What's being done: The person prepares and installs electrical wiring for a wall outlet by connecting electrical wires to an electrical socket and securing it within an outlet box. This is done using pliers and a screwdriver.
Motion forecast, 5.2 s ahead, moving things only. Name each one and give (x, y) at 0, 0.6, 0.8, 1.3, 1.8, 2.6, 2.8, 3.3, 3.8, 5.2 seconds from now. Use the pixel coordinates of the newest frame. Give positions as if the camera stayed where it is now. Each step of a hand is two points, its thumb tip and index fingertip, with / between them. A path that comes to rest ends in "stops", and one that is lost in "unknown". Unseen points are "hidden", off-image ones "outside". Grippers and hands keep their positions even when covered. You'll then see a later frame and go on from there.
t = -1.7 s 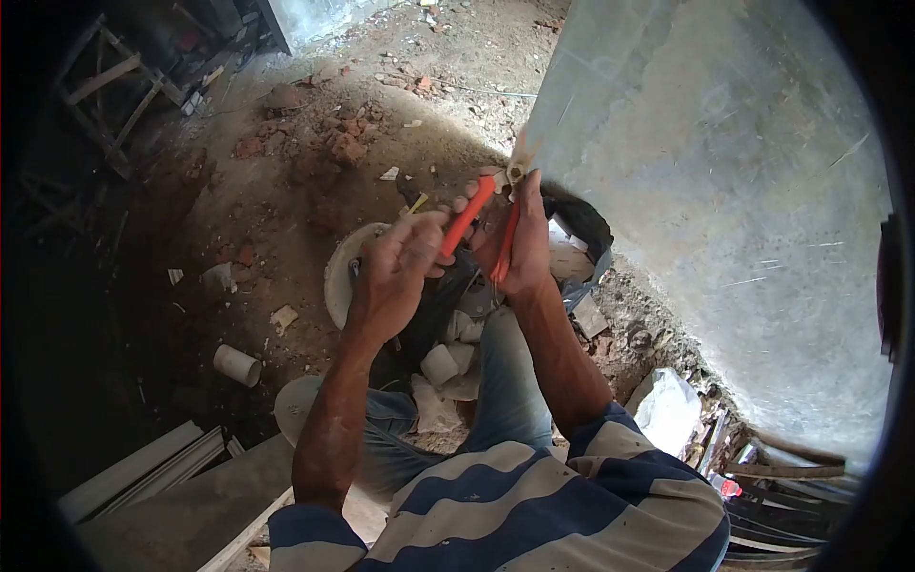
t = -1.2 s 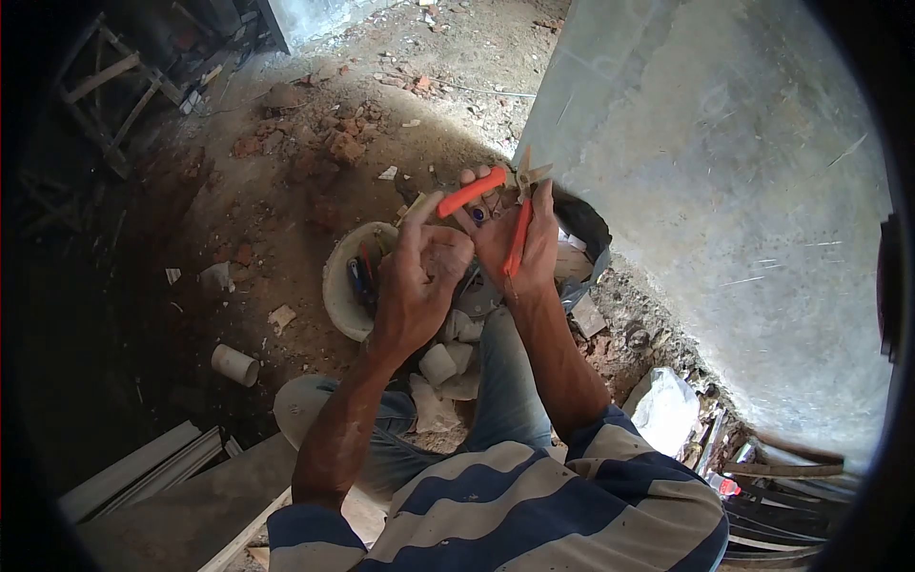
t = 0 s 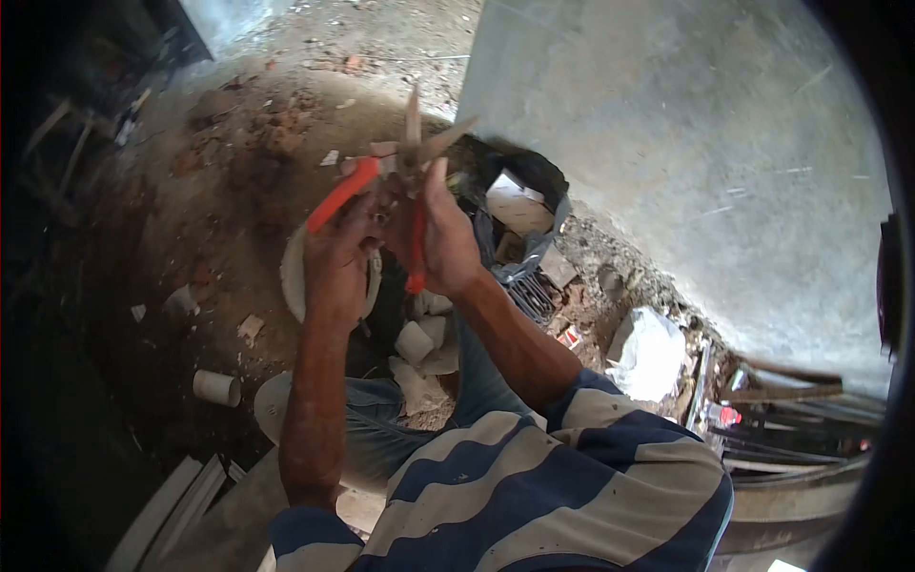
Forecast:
orange-handled snips: (399, 177) (401, 182) (409, 280) outside hidden hidden hidden hidden hidden hidden
left hand: (365, 209)/(365, 172) (350, 190)/(347, 189) (416, 257)/(424, 266) outside unknown
right hand: (452, 158)/(382, 151) (382, 190)/(399, 179) (409, 298)/(417, 250) outside unknown

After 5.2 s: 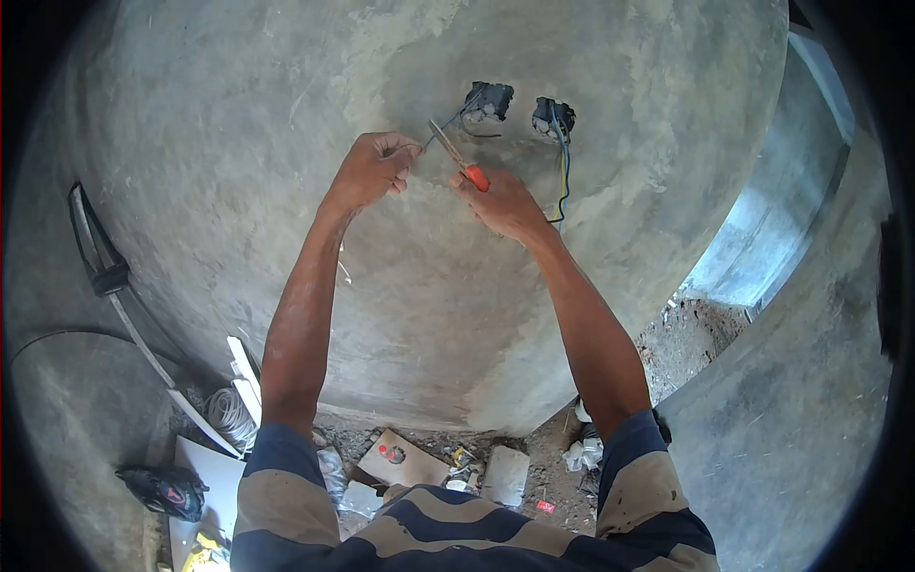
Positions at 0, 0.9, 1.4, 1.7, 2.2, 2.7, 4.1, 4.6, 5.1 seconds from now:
orange-handled snips: (465, 167) (466, 168) (466, 167) (468, 201) (533, 317) (473, 193) (495, 428) (634, 332) (588, 211)
black wire with twisted tip: (472, 132) (472, 132) (472, 132) (472, 132) (450, 126) (443, 116) (455, 113) stops
black wire: (566, 179) (566, 179) (566, 179) (566, 179) (566, 179) (566, 179) (566, 179) (543, 157) (545, 155)
left hand: (412, 156)/(419, 158) (422, 145)/(421, 158) (417, 145)/(419, 157) (384, 152)/(375, 158) (460, 127)/(464, 144) (419, 135)/(416, 147) (547, 188)/(541, 204) stops
right hand: (453, 181)/(475, 202) (454, 181)/(479, 202) (453, 180)/(479, 200) (455, 209)/(471, 228) (526, 343)/(529, 342) (455, 197)/(474, 227) (489, 437)/(502, 453) (631, 340)/(630, 353) (582, 226)/(588, 242)

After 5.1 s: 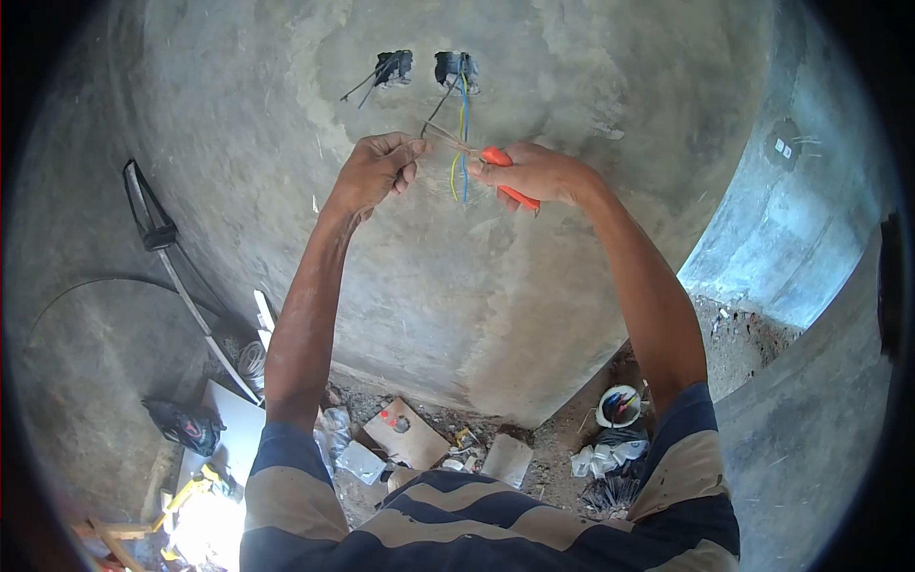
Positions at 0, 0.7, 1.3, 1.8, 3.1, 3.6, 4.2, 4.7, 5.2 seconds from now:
orange-handled snips: (485, 156) (464, 148) (485, 211) (535, 158) (458, 153) (534, 184) (497, 149) (533, 290) hidden
yellow wire: (457, 137) (457, 137) (457, 137) (456, 133) (436, 114) stops
bright blue wire: (466, 136) (466, 136) (466, 136) (466, 136) (466, 136) (466, 136) (460, 131) (464, 116) (464, 116)
left hand: (423, 142)/(429, 153) (418, 143)/(425, 154) (362, 200)/(359, 196) (454, 164)/(456, 165) (404, 151)/(412, 160) (434, 180)/(440, 174) (459, 171)/(467, 178) (426, 278)/(426, 280) (405, 138)/(400, 120)
right hand: (468, 170)/(499, 192) (451, 173)/(490, 182) (479, 231)/(508, 233) (520, 175)/(555, 189) (442, 179)/(485, 184) (520, 202)/(552, 206) (490, 172)/(538, 174) (519, 300)/(540, 299) (558, 557)/(553, 566)

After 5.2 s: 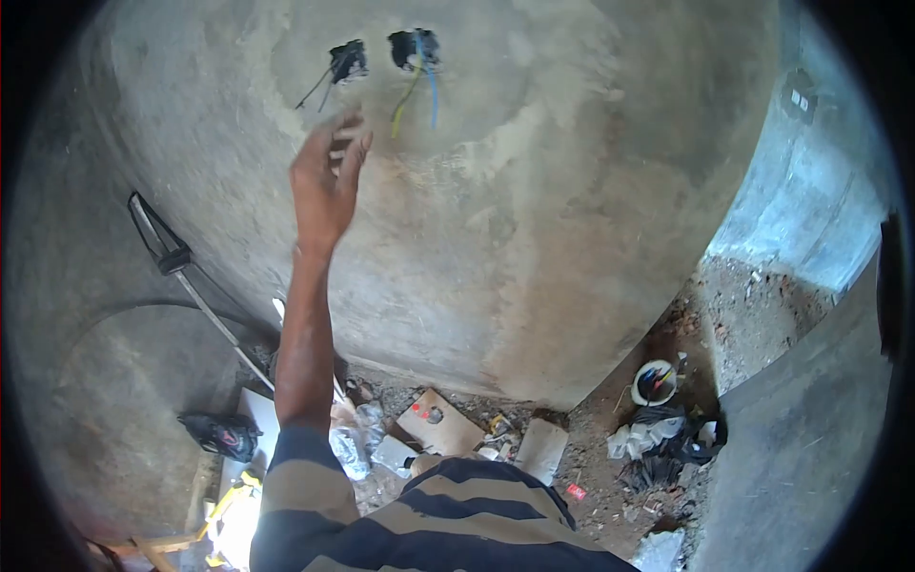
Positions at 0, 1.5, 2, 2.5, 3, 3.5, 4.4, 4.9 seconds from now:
orange-handled snips: hidden (560, 80) (496, 19) (484, 16) (478, 14) (475, 14) (483, 22) (467, 95)
black wire: (402, 100) outside outside outside outside outside outside (467, 40)
left hand: (363, 137)/(356, 118) outside outside outside outside outside outside/(416, 12) (452, 47)/(451, 44)
right hand: (589, 549)/(585, 557) (519, 83)/(563, 95) (460, 27)/(513, 48) (448, 28)/(505, 43) (445, 30)/(500, 45) (442, 30)/(497, 43) (457, 34)/(495, 29) (442, 81)/(464, 132)

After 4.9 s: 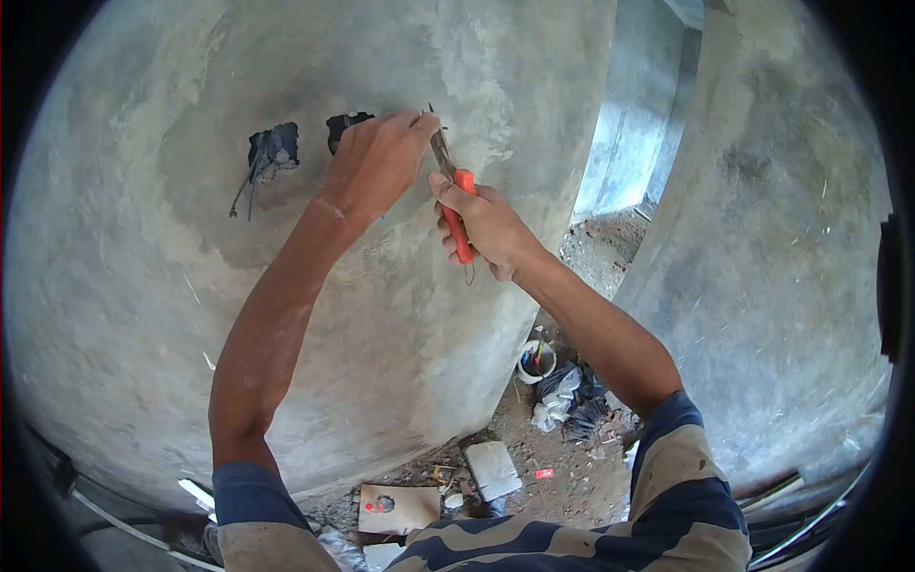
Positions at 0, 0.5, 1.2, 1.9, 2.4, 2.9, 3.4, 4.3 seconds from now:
orange-handled snips: (452, 182) (422, 92) (450, 201) (495, 207) (506, 278) (487, 300) (412, 235) (409, 219)
black wire: (432, 129) (440, 134) (450, 140) (444, 144) stops
bright blue wire: (380, 192) (380, 192) (380, 192) (380, 192) (380, 192) (408, 181) (410, 164) (410, 165)
left hand: (421, 136)/(416, 133) (363, 110)/(372, 122) (430, 156)/(430, 149) (438, 182)/(408, 166) (392, 177)/(396, 150) (389, 179)/(400, 172) (399, 168)/(403, 161) (402, 172)/(404, 166)
right hand: (432, 171)/(443, 215) (416, 90)/(426, 58) (440, 187)/(437, 217) (471, 192)/(459, 214) (497, 272)/(486, 284) (474, 296)/(469, 304) (398, 237)/(406, 248) (394, 221)/(401, 240)

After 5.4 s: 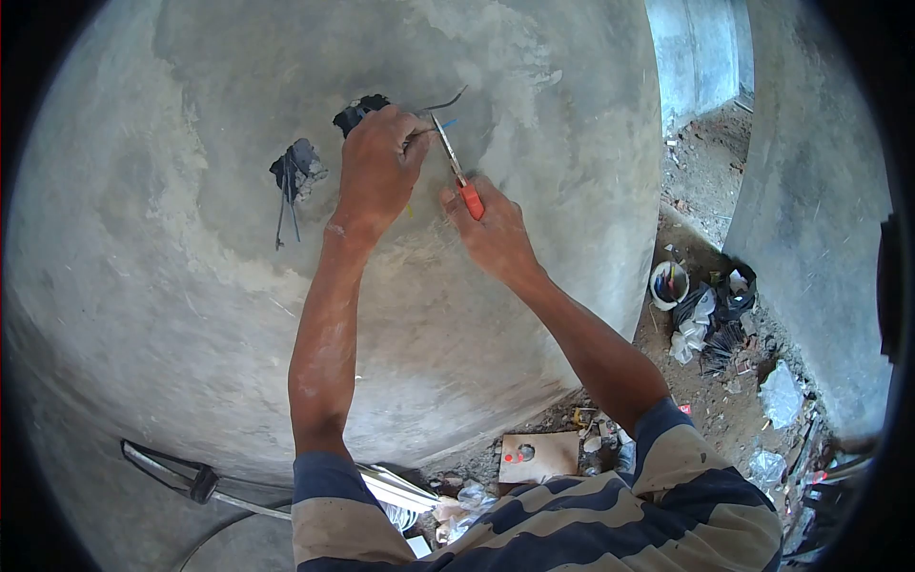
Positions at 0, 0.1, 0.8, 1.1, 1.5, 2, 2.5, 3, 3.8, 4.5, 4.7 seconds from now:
orange-handled snips: (463, 184) (463, 184) (460, 166) (440, 131) (424, 81) (468, 193) (465, 194) (563, 201) (484, 219) (468, 191) (468, 186)
yellow wire: (400, 192) (400, 192) (400, 192) (400, 192) (400, 192) (400, 192) (400, 192) (400, 192) (455, 142) (458, 135) (458, 130)
bright blue wire: (437, 127) (437, 126) (429, 113) (372, 111) (363, 108) (446, 134) (430, 145) (439, 114) stops
left hand: (429, 137)/(425, 131) (429, 137)/(426, 131) (410, 125)/(410, 115) (364, 125)/(376, 118) (355, 121)/(374, 120) (433, 146)/(430, 143) (426, 160)/(406, 145) (412, 166)/(408, 140) (445, 149)/(446, 140) (449, 142)/(449, 135) (446, 137)/(447, 134)
right hand: (442, 195)/(467, 208) (442, 194)/(467, 208) (440, 179)/(467, 175) (441, 140)/(458, 113) (441, 83)/(423, 51) (444, 204)/(461, 215) (446, 208)/(476, 229) (554, 188)/(538, 209) (464, 225)/(478, 233) (449, 196)/(467, 211) (449, 192)/(468, 205)

